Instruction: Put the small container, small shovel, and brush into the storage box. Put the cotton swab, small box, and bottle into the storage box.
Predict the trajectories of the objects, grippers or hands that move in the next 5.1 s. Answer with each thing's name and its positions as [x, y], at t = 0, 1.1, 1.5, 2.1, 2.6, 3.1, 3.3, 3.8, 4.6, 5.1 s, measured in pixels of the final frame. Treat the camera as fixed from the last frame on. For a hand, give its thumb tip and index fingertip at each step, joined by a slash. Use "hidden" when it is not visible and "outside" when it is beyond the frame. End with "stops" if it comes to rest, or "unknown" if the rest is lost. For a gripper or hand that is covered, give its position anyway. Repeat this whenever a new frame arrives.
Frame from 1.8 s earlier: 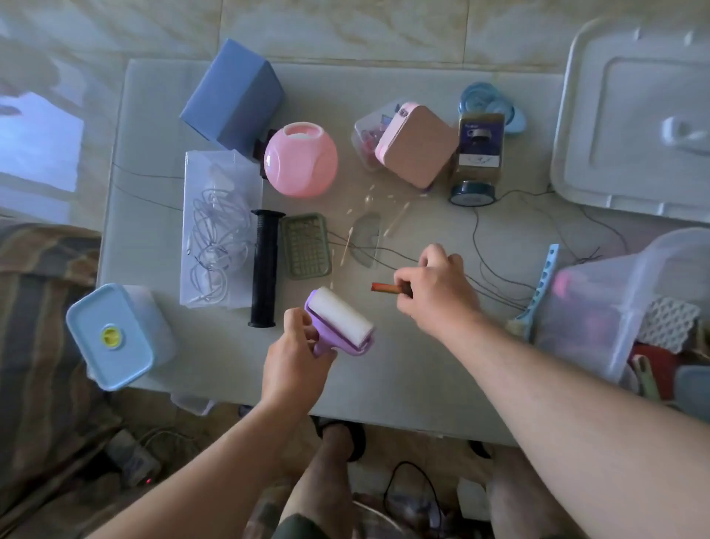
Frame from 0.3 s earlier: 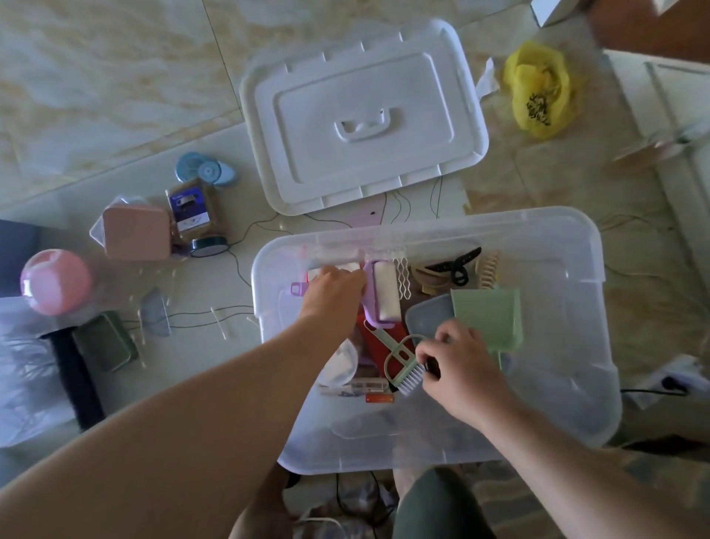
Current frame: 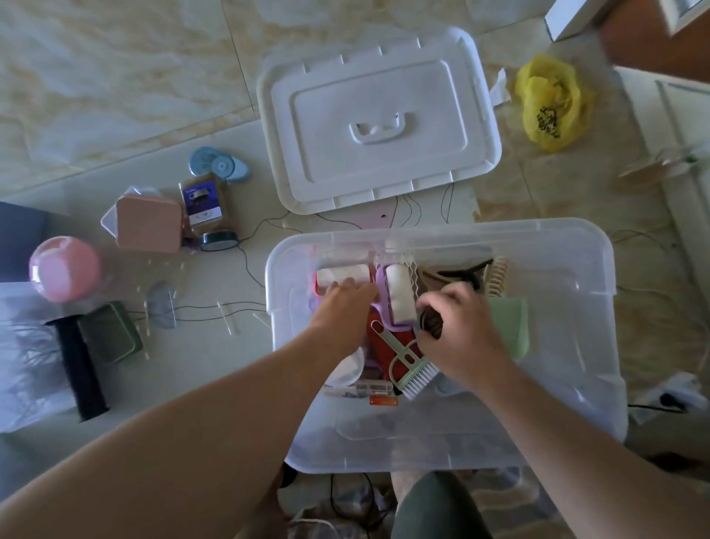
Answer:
purple lint roller: [392, 296] [372, 304] stops
bunch of cotton swabs: [177, 300] [177, 300] [177, 300] [177, 300] [177, 300] [196, 323] [198, 328] [197, 319] [212, 309] [214, 319]
left hand: [357, 320]/[376, 297] [200, 375]/[208, 353] [140, 332]/[141, 297] [186, 329]/[182, 291] [154, 394]/[156, 358] [172, 350]/[162, 335] [170, 347]/[172, 344] [152, 342]/[160, 328] [156, 334]/[163, 333] [175, 352]/[176, 343]
right hand: [423, 332]/[419, 311] [235, 281]/[223, 272] [211, 324]/[226, 300] [207, 318]/[190, 287] [246, 335]/[267, 313] [176, 344]/[203, 311] [188, 326]/[201, 307] [236, 309]/[241, 290] [219, 305]/[225, 301] [228, 321]/[224, 319]

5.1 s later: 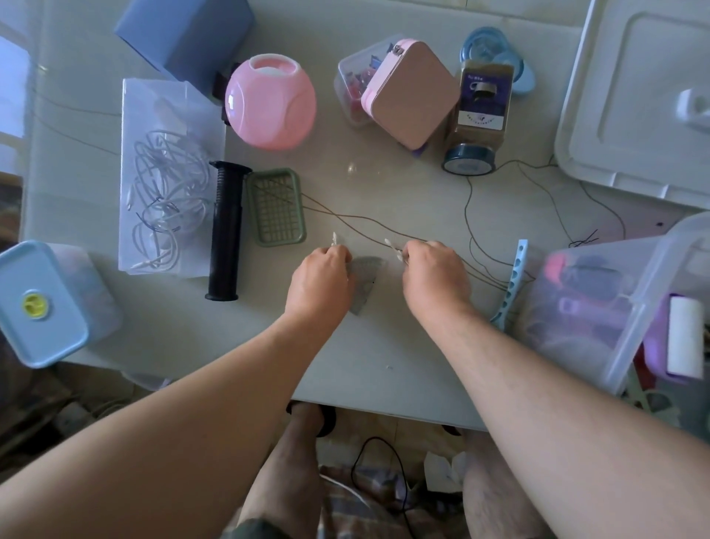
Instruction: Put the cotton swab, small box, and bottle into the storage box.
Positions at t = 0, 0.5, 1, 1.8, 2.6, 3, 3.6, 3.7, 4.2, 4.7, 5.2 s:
bunch of cotton swabs: [394, 250] [383, 259] [385, 270] [401, 266] [284, 354] [293, 361] outside outside outside outside outside
clear plastic protractor: [364, 282] [364, 282] [365, 280] [367, 277] [286, 365] [294, 379] outside outside [664, 439] hidden hidden
left hand: [344, 268]/[343, 258] [341, 278]/[342, 270] [389, 300]/[393, 278] [368, 302]/[353, 261] [279, 377]/[241, 382] [271, 397]/[272, 400] outside outside [663, 432]/[671, 411] outside outside
right hand: [422, 261]/[412, 256] [399, 263]/[387, 269] [383, 257]/[366, 266] [393, 277]/[395, 265] [297, 355]/[288, 340] [300, 388]/[286, 343] outside outside [692, 469]/[685, 422] outside outside

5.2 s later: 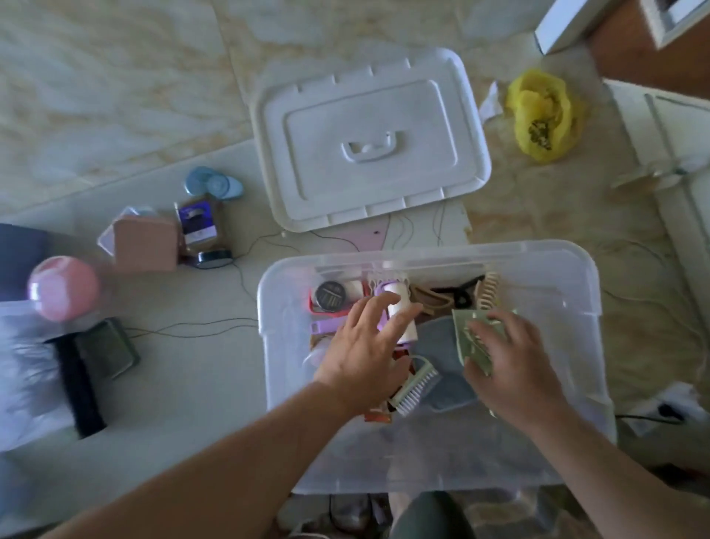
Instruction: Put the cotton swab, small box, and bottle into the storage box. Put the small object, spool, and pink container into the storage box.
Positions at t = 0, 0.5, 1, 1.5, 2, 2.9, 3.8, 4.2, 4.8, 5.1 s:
pink square case: [145, 243] [145, 243] [168, 253] [117, 324] [326, 299] [408, 352] [443, 312] [446, 303] stops
brown bottle with blue label: [202, 232] [202, 232] [204, 233] [147, 268] [451, 331] [413, 409] stops
blue long-handled brush: [285, 349] [285, 349] [285, 349] [285, 349] [285, 349] [285, 349] [285, 349] [285, 349] [282, 353] [236, 340]
pink binder clip: hidden hidden hidden [181, 246] [181, 246] [181, 246] [181, 246] [181, 246] [181, 246] [178, 280]
left hand: [399, 359]/[409, 307] [138, 311]/[118, 267] [159, 267]/[132, 219] [74, 310]/[71, 285] [310, 288]/[299, 251] [395, 341]/[402, 316] [326, 337]/[345, 316] [175, 330]/[186, 303] [179, 288]/[179, 245] [183, 285]/[199, 252]
right hand: [471, 363]/[474, 327] [176, 264]/[170, 228] [186, 265]/[203, 236] [153, 280]/[160, 242] [465, 383]/[455, 293] [411, 403]/[426, 345] [418, 344]/[426, 319] [257, 288]/[250, 289] [268, 318]/[278, 312] [242, 308]/[239, 304]

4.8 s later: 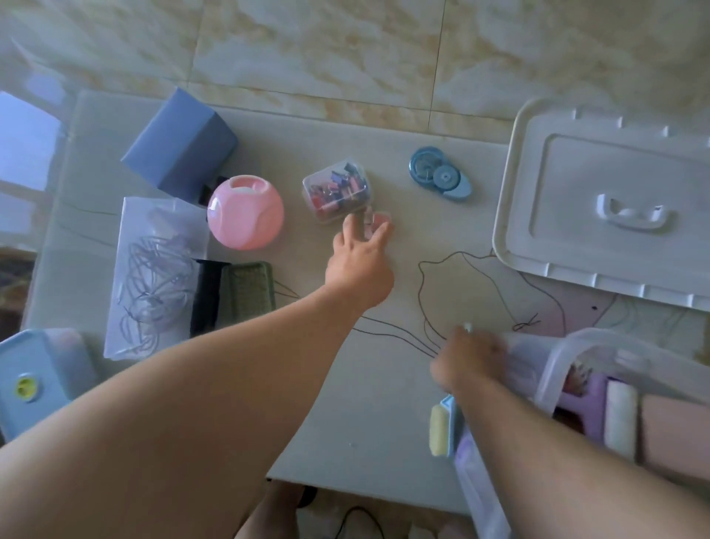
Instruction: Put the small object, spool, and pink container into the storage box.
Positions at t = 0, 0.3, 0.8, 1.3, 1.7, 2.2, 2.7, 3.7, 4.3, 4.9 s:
blue long-handled brush: [451, 398] [403, 357] [409, 365] [701, 438] [580, 516] [546, 518] stops
pink binder clip: [377, 223] [363, 259] [336, 325] [566, 339] [645, 500] [583, 438] hidden hidden hidden hidden
small clear box of colorful clips: [337, 190] [337, 190] [337, 190] [337, 190] [337, 190] [337, 190] [337, 190] [366, 236] [364, 351] outside
blue correction tape dispenser: [439, 173] [439, 173] [439, 173] [439, 173] [439, 173] [439, 173] [439, 173] [429, 171] [409, 230] outside
left hand: [371, 273]/[388, 225] [364, 267]/[394, 239] [331, 337]/[335, 330] [566, 354]/[598, 336] [659, 490]/[650, 491] [590, 441]/[594, 434] [615, 437]/[625, 388] [360, 264]/[363, 207] [371, 391]/[356, 312] [698, 529]/outside
right hand: [449, 350]/[450, 344] [418, 323]/[413, 315] [387, 310]/[371, 303] outside [642, 520]/[673, 532] [625, 490]/[619, 475] [611, 445]/[605, 402] [426, 219]/[416, 173] [428, 266]/[428, 226] outside

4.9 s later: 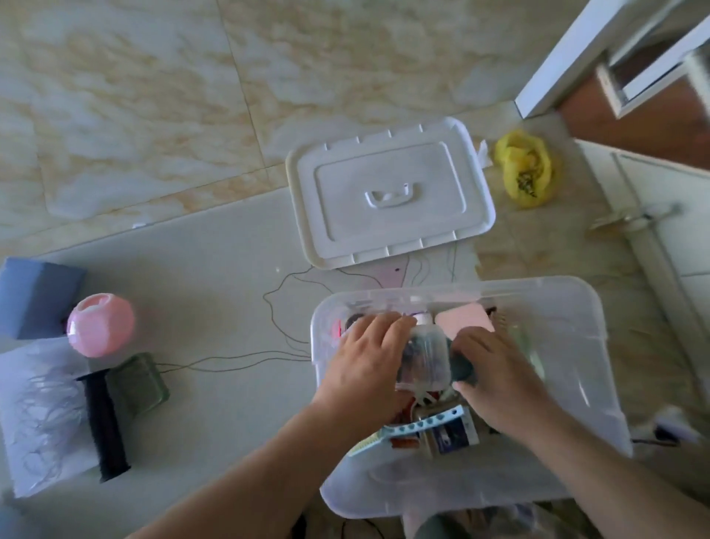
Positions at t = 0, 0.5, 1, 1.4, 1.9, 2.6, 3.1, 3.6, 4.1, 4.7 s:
small clear box of colorful clips: [422, 358] [393, 345] [385, 341] [362, 336] stops
blue correction tape dispenser: [460, 365] [418, 390] [425, 394] stops
black handlebar grip: [104, 426] [104, 426] [104, 426] [104, 426] [106, 416] [154, 414] [164, 365] [439, 345] [492, 354] [521, 347]
green mesh soap dish: [140, 383] [140, 383] [140, 383] [140, 383] [140, 383] [192, 387] [205, 354] [476, 378] [498, 399] [509, 408]
left hand: [414, 389]/[410, 318] [391, 372]/[385, 319] [366, 365]/[374, 311] [246, 383]/[247, 345] [110, 491]/[112, 455] [155, 448]/[129, 420] [158, 401]/[152, 373] [435, 379]/[431, 333] [484, 382]/[482, 341] [499, 355]/[522, 326]
right hand: [455, 386]/[453, 368] [425, 393]/[418, 368] [398, 367]/[389, 337] [324, 346]/[311, 319] [128, 408]/[118, 399] [183, 420]/[170, 369] [197, 388]/[197, 314] [471, 410]/[486, 338] [484, 420]/[512, 359] [522, 362]/[530, 329]

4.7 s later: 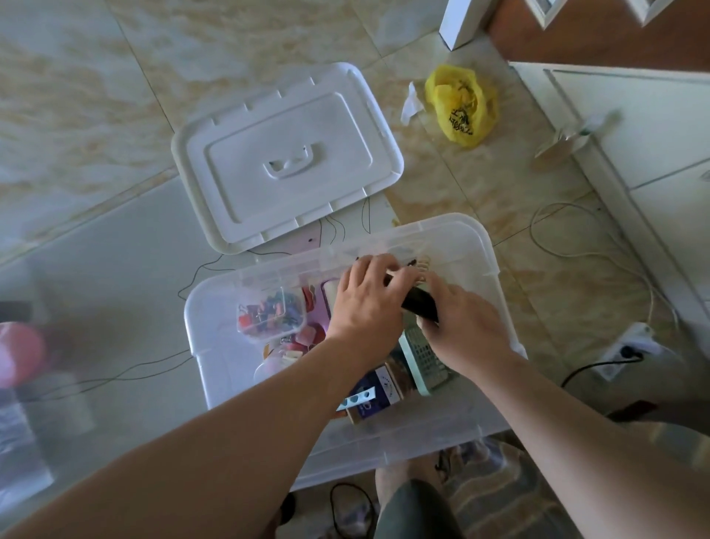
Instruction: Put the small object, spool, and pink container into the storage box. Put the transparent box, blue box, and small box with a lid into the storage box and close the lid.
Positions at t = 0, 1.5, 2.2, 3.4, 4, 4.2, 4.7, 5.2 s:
black handlebar grip: [413, 298] hidden hidden [388, 310] [388, 310] [388, 310] hidden hidden
round pink container: [16, 353] outside [104, 394] [283, 339] [305, 346] [251, 381] hidden hidden
transparent box with white cable: [19, 450] outside [64, 459] [60, 473] [60, 473] [60, 473] [60, 473] [55, 455]
black hair claw clip: [60, 372] [60, 372] [60, 372] [60, 372] [60, 372] [60, 372] [60, 372] [76, 353]
left hand: [393, 310]/[409, 276] outside [60, 482]/outside [310, 375]/[264, 289] [331, 371]/[296, 303] [183, 339]/[170, 306] [20, 416]/outside [70, 483]/outside
right hand: [420, 312]/[425, 277] outside [119, 429]/[74, 390] [270, 324]/[286, 286] [300, 331]/[306, 308] [195, 315]/[201, 293] [79, 383]/[34, 379] [69, 393]/[73, 374]

